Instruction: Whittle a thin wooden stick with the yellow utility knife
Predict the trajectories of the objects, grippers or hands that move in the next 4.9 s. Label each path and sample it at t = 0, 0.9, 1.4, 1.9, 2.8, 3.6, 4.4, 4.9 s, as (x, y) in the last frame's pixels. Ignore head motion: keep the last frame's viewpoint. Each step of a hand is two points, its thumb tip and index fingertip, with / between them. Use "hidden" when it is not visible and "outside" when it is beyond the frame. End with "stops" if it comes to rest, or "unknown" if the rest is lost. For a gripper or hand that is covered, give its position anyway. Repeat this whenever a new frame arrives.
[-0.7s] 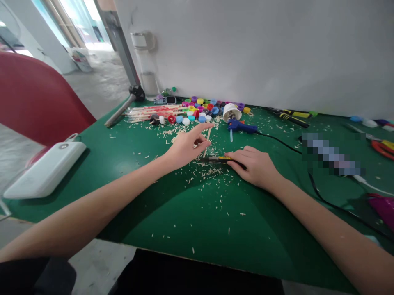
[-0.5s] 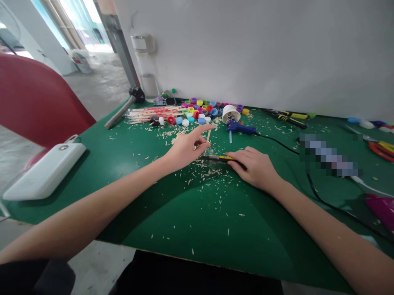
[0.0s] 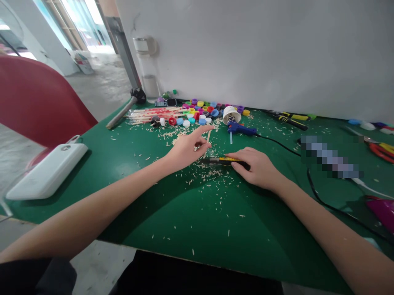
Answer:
thin wooden stick: (207, 142) (199, 141) (199, 141) (200, 140) (200, 141) (206, 143) stops
left hand: (208, 146)/(214, 128) (201, 139)/(202, 124) (201, 140)/(202, 124) (200, 140)/(203, 124) (200, 141)/(203, 124) (206, 143)/(210, 128) stops
right hand: (233, 163)/(227, 157) (241, 167)/(236, 172) (240, 166)/(238, 173) (239, 167)/(239, 174) (238, 168)/(240, 174) (234, 170)/(235, 173) (230, 164)/(228, 162) (230, 165)/(227, 163)

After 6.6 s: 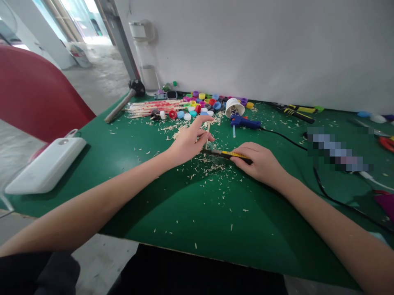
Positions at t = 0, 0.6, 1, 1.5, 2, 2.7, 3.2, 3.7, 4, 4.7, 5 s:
left hand: (207, 135)/(213, 122) (207, 135)/(213, 121) (208, 136)/(213, 122) (209, 136)/(215, 122) (209, 136)/(215, 122) (211, 137)/(214, 123) (210, 138)/(214, 123) (203, 131)/(205, 119) (202, 130)/(203, 118) (206, 132)/(209, 120) (208, 135)/(212, 123)
right hand: (233, 159)/(230, 157) (233, 159)/(231, 157) (234, 159)/(233, 156) (233, 160)/(231, 157) (233, 160)/(231, 157) (232, 160)/(230, 158) (232, 161)/(230, 158) (237, 166)/(234, 159) (240, 164)/(234, 164) (237, 161)/(235, 154) (235, 158)/(233, 155)

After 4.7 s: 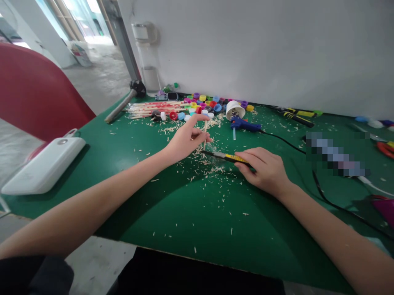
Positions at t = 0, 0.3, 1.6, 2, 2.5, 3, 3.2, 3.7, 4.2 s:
yellow and black utility knife: (234, 158) (232, 157) (253, 164) (254, 165) (237, 156) (250, 154) (240, 159) (237, 157) (237, 158)
thin wooden stick: (205, 137) (207, 138) (206, 142) (205, 144) (208, 146) (206, 146) (214, 156) (210, 156) (208, 155)
left hand: (207, 135)/(210, 122) (209, 137)/(213, 125) (209, 135)/(209, 124) (208, 136)/(212, 123) (207, 135)/(212, 138) (209, 137)/(211, 138) (222, 144)/(219, 148) (220, 146)/(217, 153) (214, 145)/(215, 149)
right hand: (238, 164)/(235, 157) (236, 161)/(233, 158) (245, 154)/(241, 169) (245, 152)/(239, 165) (241, 154)/(239, 162) (248, 143)/(243, 155) (240, 149)/(239, 160) (237, 150)/(233, 156) (237, 150)/(234, 157)

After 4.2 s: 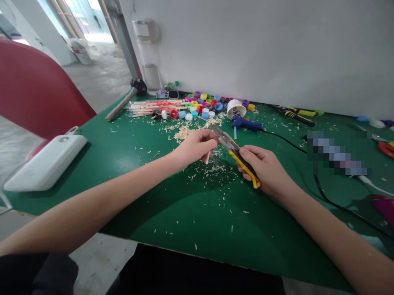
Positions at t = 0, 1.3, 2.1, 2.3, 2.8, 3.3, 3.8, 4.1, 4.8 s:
yellow and black utility knife: (238, 157) (236, 157) (236, 158) (236, 156) (234, 157) (233, 158) (233, 157) (232, 157) (235, 168)
thin wooden stick: (209, 153) (211, 142) stops
left hand: (216, 144)/(216, 148) (211, 135)/(218, 128) (213, 135)/(222, 129) (212, 133)/(221, 124) (213, 135)/(222, 130) (212, 134)/(223, 125) stops
right hand: (238, 149)/(235, 156) (238, 161)/(237, 159) (237, 161)/(236, 160) (239, 160)/(237, 159) (237, 160)/(235, 159) (236, 161)/(234, 161) (237, 161)/(235, 159) (235, 161)/(234, 160) (235, 162)/(237, 172)

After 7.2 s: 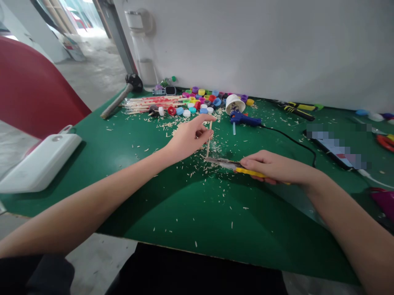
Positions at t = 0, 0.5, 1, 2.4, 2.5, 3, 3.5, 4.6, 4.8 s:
yellow and black utility knife: (244, 169) (246, 170) (250, 175) (254, 213) (248, 184) (251, 163) (247, 167) stops
right hand: (238, 166)/(255, 175) (240, 168)/(257, 176) (240, 171)/(248, 183) (254, 208)/(258, 213) (252, 192)/(255, 198) (247, 146)/(240, 154) (239, 148)/(239, 162) (238, 148)/(239, 166) (239, 149)/(238, 167)

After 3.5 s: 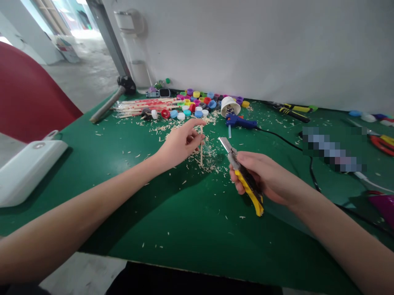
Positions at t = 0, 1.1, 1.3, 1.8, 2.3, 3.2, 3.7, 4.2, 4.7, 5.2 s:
yellow and black utility knife: (243, 175) (243, 177) (243, 177) (243, 178) (244, 178) (242, 165) (235, 164) (232, 168) stops
right hand: (233, 154)/(234, 168) (232, 155)/(233, 173) (233, 156)/(233, 174) (233, 157)/(235, 176) (234, 157)/(234, 174) (236, 155)/(241, 171) (225, 164)/(230, 163) (221, 169)/(223, 163) (219, 171)/(221, 163) (222, 172)/(220, 164)

